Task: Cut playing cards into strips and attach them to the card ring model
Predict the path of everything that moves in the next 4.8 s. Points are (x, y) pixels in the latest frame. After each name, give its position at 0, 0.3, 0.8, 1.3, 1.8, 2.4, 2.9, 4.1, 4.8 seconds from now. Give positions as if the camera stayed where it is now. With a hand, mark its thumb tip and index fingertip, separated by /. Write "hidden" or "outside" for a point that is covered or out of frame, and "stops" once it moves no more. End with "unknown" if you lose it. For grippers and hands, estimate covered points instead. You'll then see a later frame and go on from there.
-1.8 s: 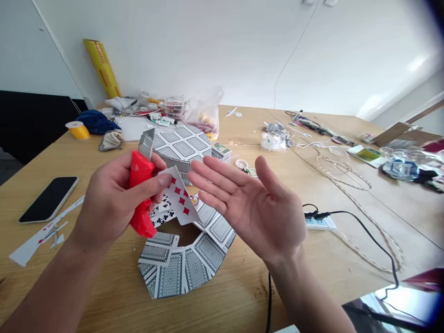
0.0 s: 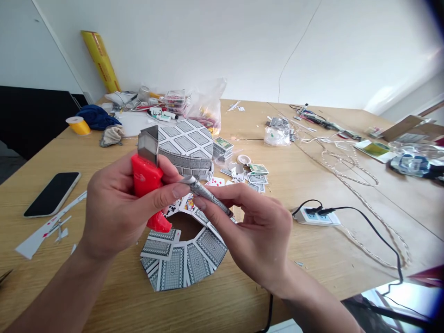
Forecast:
red utility knife: (148, 180) (148, 180) (156, 185) (163, 190) (163, 190) (148, 181) (147, 179) (146, 175) (145, 175)
nine of diamonds playing card: (208, 196) (201, 192) (204, 192) (205, 205) (206, 209) (196, 201) (193, 196) (185, 188) (184, 192)
left hand: (188, 183)/(173, 176) (189, 180)/(172, 175) (197, 188)/(183, 183) (196, 187)/(187, 194) (195, 191)/(188, 195) (181, 177)/(176, 183) (181, 172)/(175, 179) (177, 166)/(170, 170) (185, 172)/(169, 161)
right hand: (196, 210)/(199, 196) (195, 208)/(195, 195) (196, 204)/(200, 193) (197, 204)/(203, 191) (198, 209)/(208, 201) (189, 219)/(197, 212) (188, 206)/(194, 211) (190, 194)/(199, 222) (189, 198)/(191, 217)

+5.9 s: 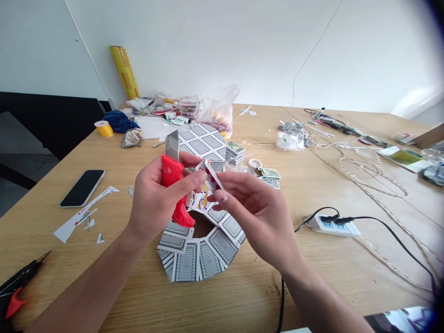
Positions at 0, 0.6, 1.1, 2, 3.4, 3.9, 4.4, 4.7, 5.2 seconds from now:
red utility knife: (173, 175) (169, 175) (167, 176) (177, 191) (173, 185) (171, 180) (174, 176) stops
nine of diamonds playing card: (212, 178) (217, 186) (215, 189) (225, 190) (223, 191) (221, 189) (216, 179) (215, 178) (215, 182)
left hand: (205, 173)/(195, 162) (201, 167)/(195, 162) (203, 168)/(191, 165) (204, 205)/(210, 179) (212, 191)/(205, 188) (213, 187)/(201, 180) (207, 180)/(194, 161) (207, 180)/(197, 150) (204, 179)/(196, 155)
right hand: (214, 193)/(213, 177) (230, 178)/(221, 197) (229, 181)/(220, 202) (242, 173)/(243, 173) (221, 196)/(224, 189) (219, 201)/(225, 186) (220, 202)/(232, 171) (215, 203)/(225, 165) (215, 206)/(222, 179)

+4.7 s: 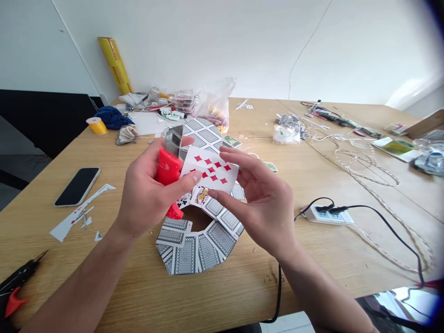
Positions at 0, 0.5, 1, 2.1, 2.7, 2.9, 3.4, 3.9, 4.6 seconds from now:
red utility knife: (169, 170) (167, 170) (169, 172) (174, 170) (183, 187) (182, 187) (170, 180) (177, 187) (178, 192)
nine of diamonds playing card: (210, 170) (210, 174) (209, 170) (218, 171) (226, 169) (223, 173) (211, 173) (213, 181) (225, 175)
left hand: (203, 173)/(192, 142) (200, 172)/(191, 148) (204, 178)/(193, 149) (201, 163)/(196, 163) (209, 174)/(208, 176) (212, 175)/(207, 174) (196, 162)/(190, 179) (208, 174)/(195, 187) (207, 178)/(206, 183)
right hand: (211, 195)/(220, 156) (211, 198)/(217, 171) (213, 195)/(217, 174) (215, 178)/(218, 164) (224, 174)/(225, 161) (216, 181)/(219, 160) (210, 186)/(210, 176) (208, 186)/(209, 185) (218, 177)/(219, 183)

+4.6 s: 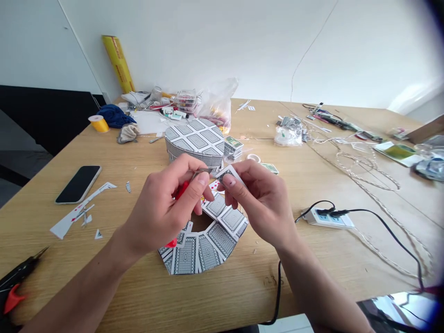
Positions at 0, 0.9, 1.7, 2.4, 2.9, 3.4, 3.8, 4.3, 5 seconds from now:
red utility knife: (182, 191) (185, 195) (186, 194) (187, 195) (187, 195) (188, 195) (187, 196) (190, 196) (180, 187)
left hand: (211, 178)/(210, 184) (211, 183)/(213, 187) (211, 185)/(212, 192) (212, 184)/(212, 191) (212, 185)/(213, 190) (212, 186)/(211, 193) (213, 185)/(212, 193) (216, 187)/(215, 197) (208, 173)/(209, 175)
right hand: (222, 178)/(222, 183) (217, 183)/(219, 182) (218, 182)/(219, 187) (220, 182)/(220, 189) (223, 175)/(221, 184) (217, 180)/(219, 188) (220, 177)/(220, 185) (218, 179)/(220, 187) (225, 178)/(223, 171)

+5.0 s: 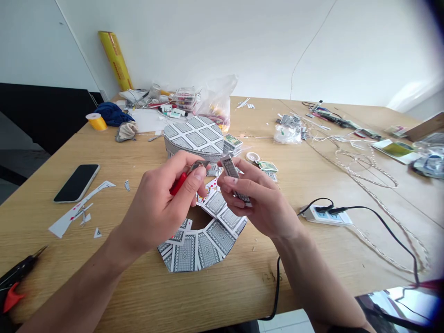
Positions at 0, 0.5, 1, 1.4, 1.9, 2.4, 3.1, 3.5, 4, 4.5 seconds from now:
nine of diamonds playing card: (234, 177) (226, 187) (227, 185) (226, 183) (233, 186) (223, 173) (227, 174) (224, 174) (233, 187) (231, 192)
left hand: (207, 171)/(207, 173) (200, 166)/(197, 175) (208, 175)/(198, 182) (207, 176)/(205, 180) (206, 177)/(204, 183) (186, 154)/(200, 156) (207, 174)/(204, 174) (203, 177)/(202, 179) (201, 174)/(198, 184) (200, 180)/(207, 182)
right hand: (223, 176)/(222, 169) (214, 182)/(213, 198) (207, 203)/(217, 173) (229, 170)/(222, 179) (223, 174)/(222, 180) (223, 172)/(223, 171) (229, 171)/(242, 157) (224, 174)/(226, 170) (217, 184)/(221, 178) (221, 184)/(219, 174)

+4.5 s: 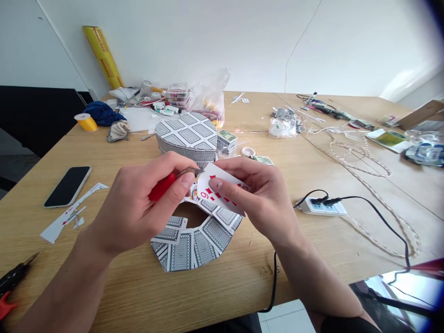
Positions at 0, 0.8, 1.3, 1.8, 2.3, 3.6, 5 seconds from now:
red utility knife: (162, 188) (162, 189) (163, 227) (155, 236) (153, 240) (160, 236) (165, 234)
nine of diamonds playing card: (221, 189) (225, 187) (227, 179) (228, 181) (228, 181) (227, 178) (225, 177)
left hand: (188, 178)/(196, 179) (187, 179)/(194, 184) (199, 185)/(195, 204) (200, 192)/(195, 208) (203, 187)/(194, 216) (203, 181)/(195, 208) (203, 181)/(200, 205)
right hand: (210, 181)/(209, 170) (209, 194)/(217, 178) (211, 182)/(218, 172) (211, 177)/(214, 172) (210, 176)/(213, 173) (211, 171)/(215, 171) (212, 169)/(215, 169)

